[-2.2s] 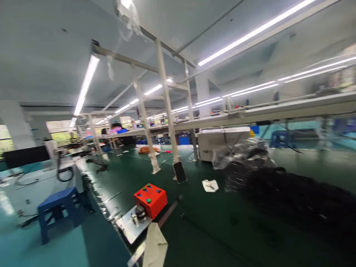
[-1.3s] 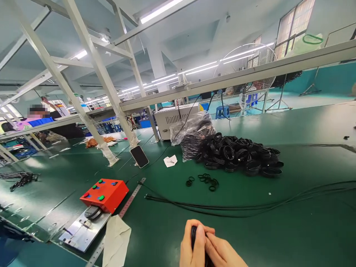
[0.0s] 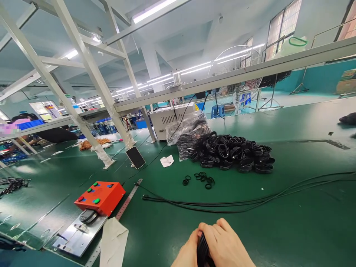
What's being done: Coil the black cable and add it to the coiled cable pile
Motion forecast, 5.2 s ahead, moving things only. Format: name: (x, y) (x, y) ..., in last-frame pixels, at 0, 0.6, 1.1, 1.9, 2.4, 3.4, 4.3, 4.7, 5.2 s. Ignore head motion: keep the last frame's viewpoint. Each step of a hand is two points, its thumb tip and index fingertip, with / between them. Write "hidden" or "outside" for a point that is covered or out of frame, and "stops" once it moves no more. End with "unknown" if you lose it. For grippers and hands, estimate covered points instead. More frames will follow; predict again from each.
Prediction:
coiled black cable: (202, 249) (174, 195) (171, 195) (171, 192) (182, 193) (184, 189) (184, 184) stops
small black band: (185, 182) (184, 178) (177, 190) hidden hidden hidden hidden hidden hidden
right hand: (213, 240)/(198, 233) (197, 186)/(188, 182) (180, 186)/(184, 192) (181, 192)/(184, 199) (186, 203)/(178, 190) (192, 187)/(184, 182) (192, 184)/(190, 181) (191, 191)/(191, 189) (188, 179)/(193, 183)

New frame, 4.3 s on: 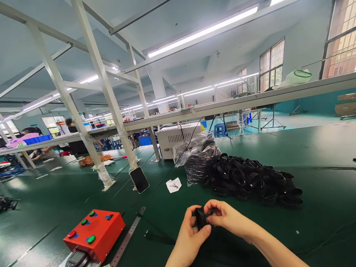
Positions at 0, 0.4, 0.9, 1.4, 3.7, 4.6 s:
coiled black cable: (200, 219) (202, 223) (200, 223) (206, 225) (206, 229) (203, 229)
left hand: (211, 223)/(202, 206) (216, 229)/(205, 209) (209, 232)/(203, 207) (218, 240)/(212, 214) unknown
right hand: (210, 219)/(207, 215) (210, 230)/(210, 228) (206, 214)/(212, 219) (210, 218)/(196, 213) (208, 215)/(200, 207) (205, 212)/(211, 222)

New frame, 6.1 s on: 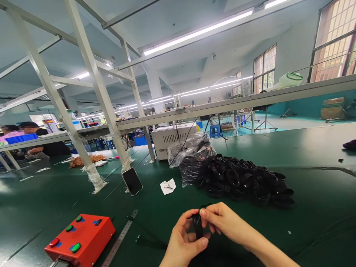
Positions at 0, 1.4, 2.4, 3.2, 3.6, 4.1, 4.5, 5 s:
coiled black cable: (197, 226) (196, 234) (203, 221) (195, 225) (194, 228) (195, 228) (193, 235) (196, 221)
left hand: (207, 238)/(197, 209) (197, 228)/(199, 212) (198, 220)/(198, 234) (205, 235)/(192, 203) (208, 237)/(200, 212) (205, 244)/(198, 213) (200, 246)/(195, 213) (210, 240)/(193, 204)
right hand: (197, 216)/(207, 221) (204, 232)/(203, 229) (211, 208)/(203, 211) (206, 225)/(199, 218) (205, 233)/(204, 237) (213, 228)/(208, 230) (214, 218)/(206, 216) (196, 225)/(195, 216)

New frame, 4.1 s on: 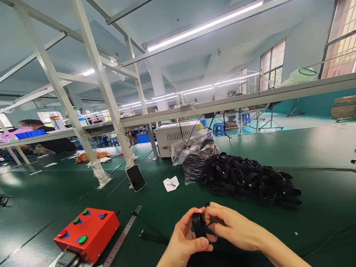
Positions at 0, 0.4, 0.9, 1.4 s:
coiled black cable: (199, 225) (198, 232) (200, 219) (225, 163)
left hand: (209, 241)/(202, 211) (205, 243)/(200, 211) (214, 237)/(197, 202) (177, 205)/(173, 201)
right hand: (217, 226)/(213, 227) (218, 216)/(210, 214) (200, 222)/(199, 213) (220, 168)/(219, 167)

